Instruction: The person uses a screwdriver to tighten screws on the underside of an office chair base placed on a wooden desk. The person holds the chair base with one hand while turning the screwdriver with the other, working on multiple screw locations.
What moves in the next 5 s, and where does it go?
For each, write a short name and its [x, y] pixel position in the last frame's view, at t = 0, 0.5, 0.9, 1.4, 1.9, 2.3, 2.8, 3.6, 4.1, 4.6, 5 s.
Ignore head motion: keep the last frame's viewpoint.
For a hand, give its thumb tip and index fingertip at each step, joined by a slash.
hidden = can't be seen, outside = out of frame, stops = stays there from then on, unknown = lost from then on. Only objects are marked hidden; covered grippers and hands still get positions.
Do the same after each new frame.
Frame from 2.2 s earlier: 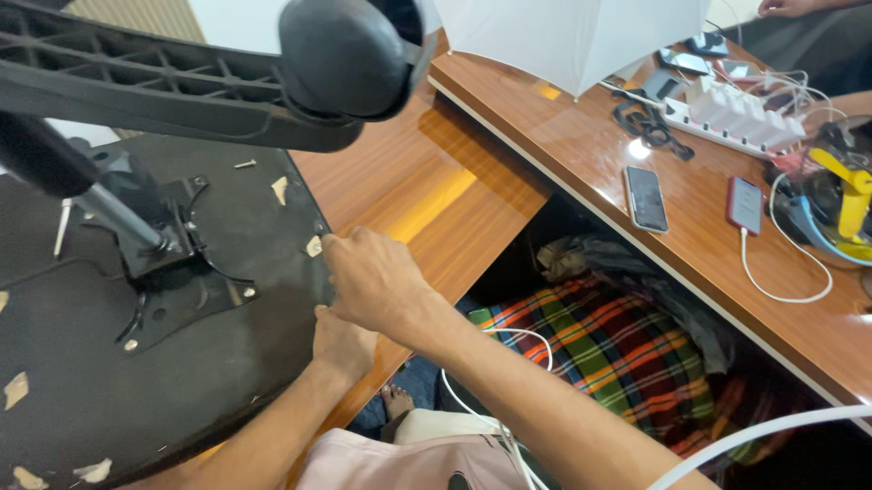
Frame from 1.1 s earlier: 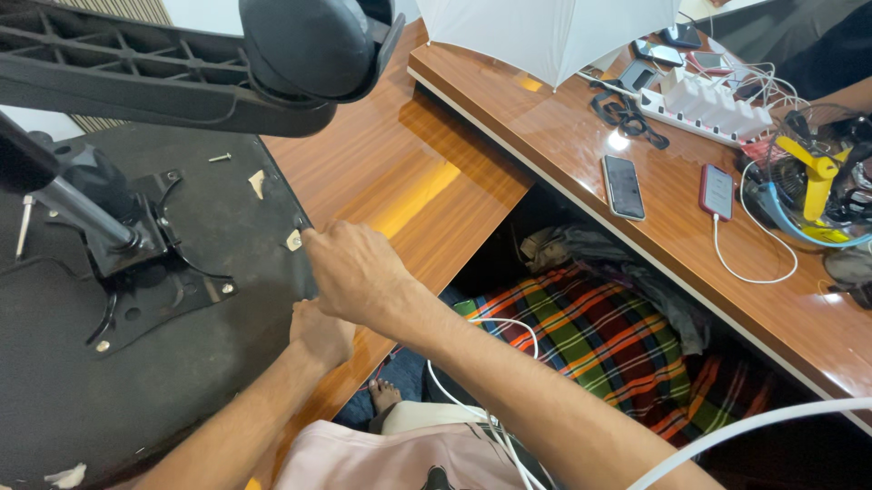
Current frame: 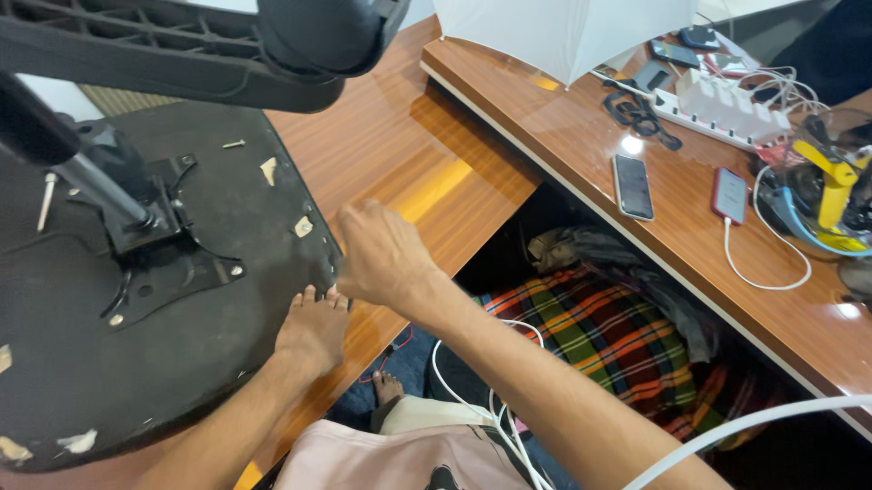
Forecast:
left hand: [333, 342]/[340, 295] [328, 339]/[343, 292] [333, 340]/[342, 300] [333, 333]/[340, 303] [331, 339]/[336, 308] [330, 338]/[336, 304] [329, 337]/[336, 305] [329, 336]/[337, 300] [329, 338]/[333, 320] [331, 330]/[335, 318] [330, 334]/[341, 309]
right hand: [331, 263]/[352, 246] [346, 264]/[333, 245] [304, 255]/[335, 241] [317, 258]/[346, 253] [319, 272]/[335, 242] [335, 275]/[329, 244] [342, 267]/[334, 248] [337, 273]/[333, 242] [344, 271]/[331, 246] [318, 257]/[338, 238] [300, 261]/[315, 230]

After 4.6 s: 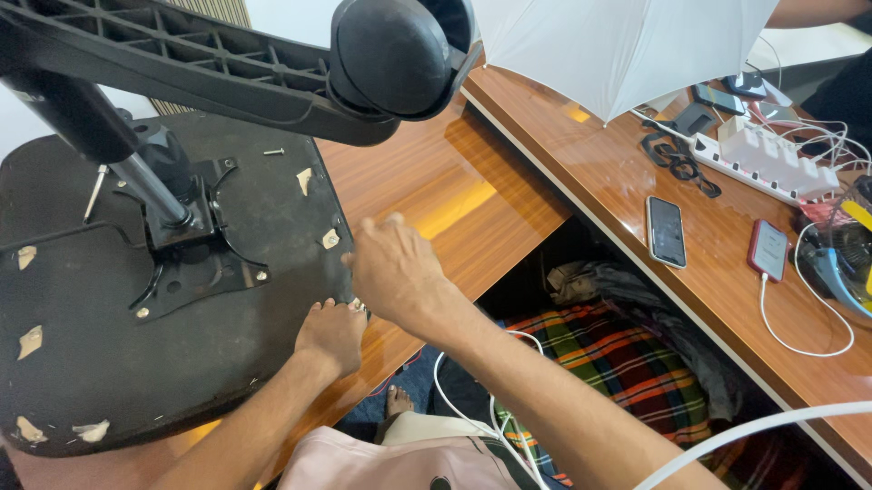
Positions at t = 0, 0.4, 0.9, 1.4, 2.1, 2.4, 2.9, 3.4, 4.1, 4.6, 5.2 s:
left hand: [348, 338]/[352, 325] [346, 341]/[358, 318] [346, 340]/[349, 323] [346, 339]/[348, 326] [345, 341]/[350, 314] [343, 347]/[361, 301] [343, 353]/[359, 304] [343, 349]/[358, 306] [340, 344]/[358, 301] [344, 345]/[358, 302] [352, 327]/[347, 315]
right hand: [346, 266]/[367, 249] [329, 269]/[347, 240] [359, 292]/[358, 257] [360, 278]/[361, 252] [363, 276]/[358, 242] [347, 269]/[351, 236] [372, 259]/[366, 242] [373, 258]/[359, 245] [378, 266]/[380, 240] [375, 274]/[371, 256] [370, 282]/[356, 257]

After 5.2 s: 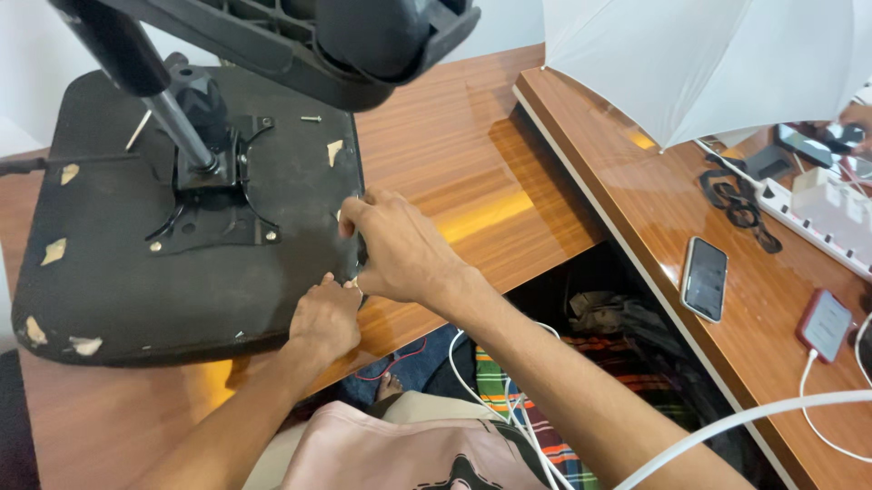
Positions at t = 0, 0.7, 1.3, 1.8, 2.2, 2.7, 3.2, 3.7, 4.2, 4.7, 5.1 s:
black-handled screwdriver: [361, 253] [373, 265] [361, 254] [343, 260] [352, 246] [355, 230] [355, 244] [353, 245] [345, 244] [344, 240] [343, 237]
left hand: [349, 305]/[347, 292] [347, 324]/[349, 291] [342, 323]/[350, 296] [331, 324]/[342, 311] [333, 323]/[342, 309] [337, 315]/[351, 288] [318, 319]/[351, 284] [326, 328]/[350, 285] [325, 331]/[351, 288] [321, 330]/[354, 284] [324, 338]/[352, 284]
right hand: [364, 261]/[355, 233] [368, 235]/[389, 218] [361, 224]/[383, 227] [351, 241]/[378, 228] [361, 255]/[360, 234] [358, 239]/[353, 217] [355, 226]/[366, 214] [365, 241]/[358, 226] [353, 240]/[353, 222] [338, 227]/[361, 234] [346, 240]/[350, 222]

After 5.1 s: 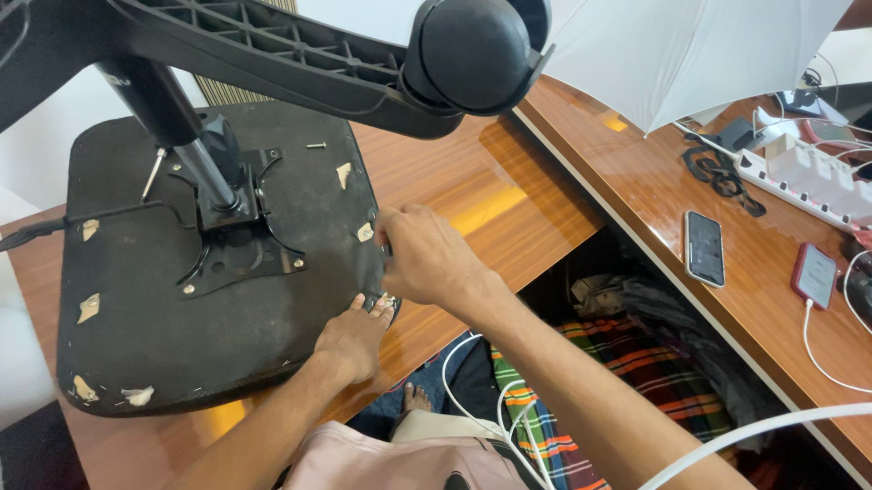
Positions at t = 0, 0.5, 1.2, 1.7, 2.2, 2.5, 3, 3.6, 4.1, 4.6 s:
black-handled screwdriver: [388, 259] [397, 264] [387, 280] [391, 284] [394, 289] [394, 272] [386, 283] [377, 295] [386, 272] [391, 269]
left hand: [366, 359]/[384, 303] [368, 357]/[385, 304] [367, 349]/[385, 304] [365, 345]/[386, 302] [366, 343]/[385, 298] [374, 336]/[380, 326] [409, 316]/[413, 287] [371, 362]/[376, 311] [356, 376]/[374, 320] [363, 372]/[375, 319]
right hand: [392, 262]/[393, 243] [396, 266]/[407, 245] [393, 297]/[392, 272] [401, 271]/[402, 257] [400, 261]/[418, 244] [398, 281]/[392, 256] [366, 264]/[396, 244] [385, 284]/[371, 255] [378, 273]/[397, 242] [382, 264]/[405, 240]

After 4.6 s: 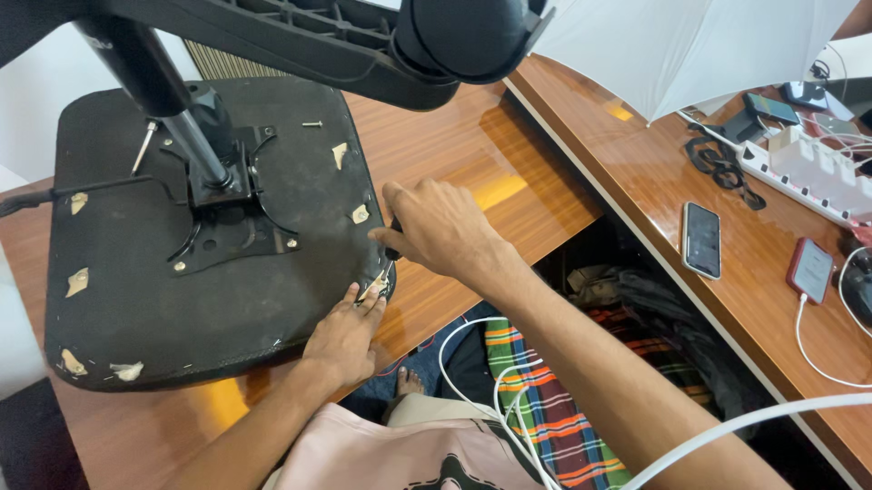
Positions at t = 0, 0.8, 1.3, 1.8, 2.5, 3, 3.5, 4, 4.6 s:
black-handled screwdriver: [394, 245] [397, 235] [389, 232] [388, 234] [374, 243] [379, 242] stops
left hand: [364, 350]/[376, 298] [366, 350]/[376, 297] [367, 350]/[375, 298] [366, 350]/[376, 285] [366, 340]/[377, 287] [367, 327]/[370, 318] [367, 333]/[372, 302] [369, 335]/[370, 308] [368, 335]/[371, 320]
right hand: [385, 240]/[408, 217] [380, 226]/[402, 205] [386, 250]/[381, 217] [375, 243]/[378, 210] [365, 248]/[385, 225] [376, 253]/[376, 225] [380, 245]/[389, 218] [372, 234]/[392, 220] [382, 250]/[376, 215]

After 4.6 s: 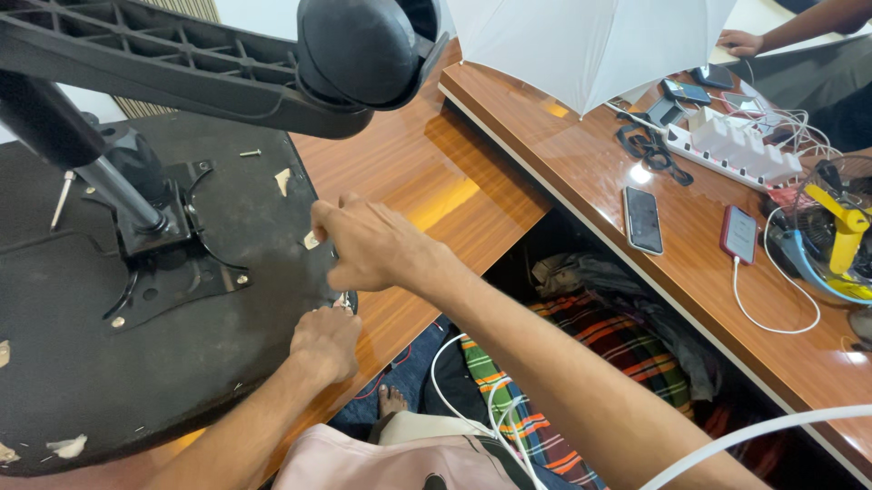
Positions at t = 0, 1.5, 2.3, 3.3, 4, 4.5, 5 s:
left hand: [339, 352]/[341, 336] [339, 354]/[340, 333] [340, 356]/[341, 326] [342, 361]/[343, 309] stops

